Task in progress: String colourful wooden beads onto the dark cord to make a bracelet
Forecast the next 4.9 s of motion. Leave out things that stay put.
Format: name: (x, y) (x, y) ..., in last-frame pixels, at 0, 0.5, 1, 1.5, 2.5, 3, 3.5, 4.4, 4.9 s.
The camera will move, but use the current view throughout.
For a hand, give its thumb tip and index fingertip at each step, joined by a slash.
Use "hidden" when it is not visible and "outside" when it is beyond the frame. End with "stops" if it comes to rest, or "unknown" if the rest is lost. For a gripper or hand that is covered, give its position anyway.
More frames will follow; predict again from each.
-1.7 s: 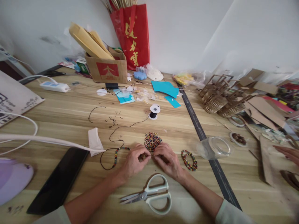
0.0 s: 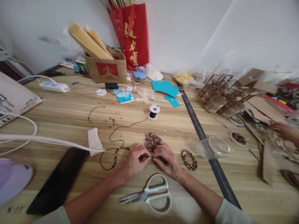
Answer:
dark cord strung with colourful beads: (117, 152) (117, 153) (117, 152) (116, 152) (117, 151) (117, 151) (117, 151) (117, 153) (128, 150)
left hand: (150, 156)/(149, 160) (151, 157)/(151, 160) (150, 155)/(153, 158) (146, 159)/(154, 159) (154, 160)/(155, 163) (153, 160)/(154, 162) (152, 158)/(153, 161) (153, 160)/(154, 158) (116, 162)/(119, 166)

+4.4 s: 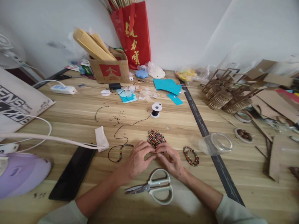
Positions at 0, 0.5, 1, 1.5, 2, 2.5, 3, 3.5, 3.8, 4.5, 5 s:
dark cord strung with colourful beads: (122, 149) (132, 147) (129, 146) (134, 147) (151, 162) (154, 158) (153, 161) (149, 171) (145, 172) (144, 170) (143, 168)
left hand: (155, 155)/(156, 154) (122, 157)/(124, 161) (111, 160)/(114, 165) (122, 154)/(128, 154) (148, 153)/(158, 147) (154, 159)/(166, 148) (149, 151)/(151, 156) (159, 158)/(156, 159) (157, 158)/(153, 159) (158, 160)/(153, 162) (154, 155)/(149, 156)
right hand: (158, 155)/(156, 155) (158, 157)/(156, 157) (159, 155)/(156, 156) (159, 156)/(156, 159) (160, 154)/(159, 154) (158, 154)/(157, 153) (158, 156)/(157, 159) (157, 155)/(157, 158) (158, 150)/(157, 148) stops

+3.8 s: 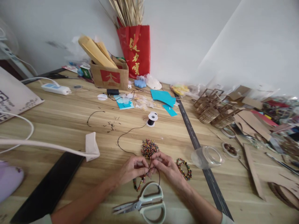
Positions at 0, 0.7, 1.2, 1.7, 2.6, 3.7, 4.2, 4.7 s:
dark cord strung with colourful beads: (138, 186) (137, 184) (136, 181) (136, 180) (136, 183) (137, 182) (139, 173) (132, 187)
left hand: (152, 170)/(146, 171) (152, 172)/(147, 174) (149, 167)/(143, 168) (148, 165)/(142, 166) (148, 165)/(143, 166) (148, 164)/(144, 167) (144, 156)/(141, 160) (143, 155)/(139, 158)
right hand: (153, 161)/(151, 159) (154, 162)/(151, 160) (152, 165)/(151, 159) (154, 157)/(156, 160) (152, 164)/(149, 161) (157, 158)/(157, 160) (153, 160)/(153, 162) (142, 181)/(141, 182)

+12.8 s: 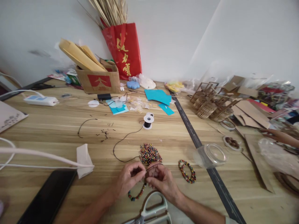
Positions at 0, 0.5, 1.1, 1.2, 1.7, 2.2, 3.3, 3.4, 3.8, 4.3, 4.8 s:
right hand: (146, 179)/(148, 174) (146, 176)/(147, 177) (147, 181)/(148, 177) (147, 180)/(148, 178) (148, 175)/(148, 177) (150, 173)/(151, 175) (146, 179)/(148, 174) (147, 178)/(148, 175) (148, 174)/(149, 175) stops

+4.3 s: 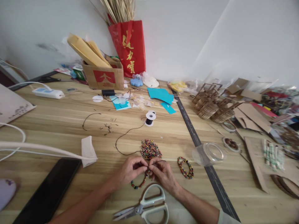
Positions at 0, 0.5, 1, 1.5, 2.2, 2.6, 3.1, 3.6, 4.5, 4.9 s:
left hand: (148, 168)/(147, 171) (149, 165)/(147, 172) (149, 167)/(148, 172) (150, 167)/(147, 170) (152, 172)/(147, 173) (152, 174)/(147, 173) (151, 175)/(146, 172) (150, 169)/(145, 168) stops

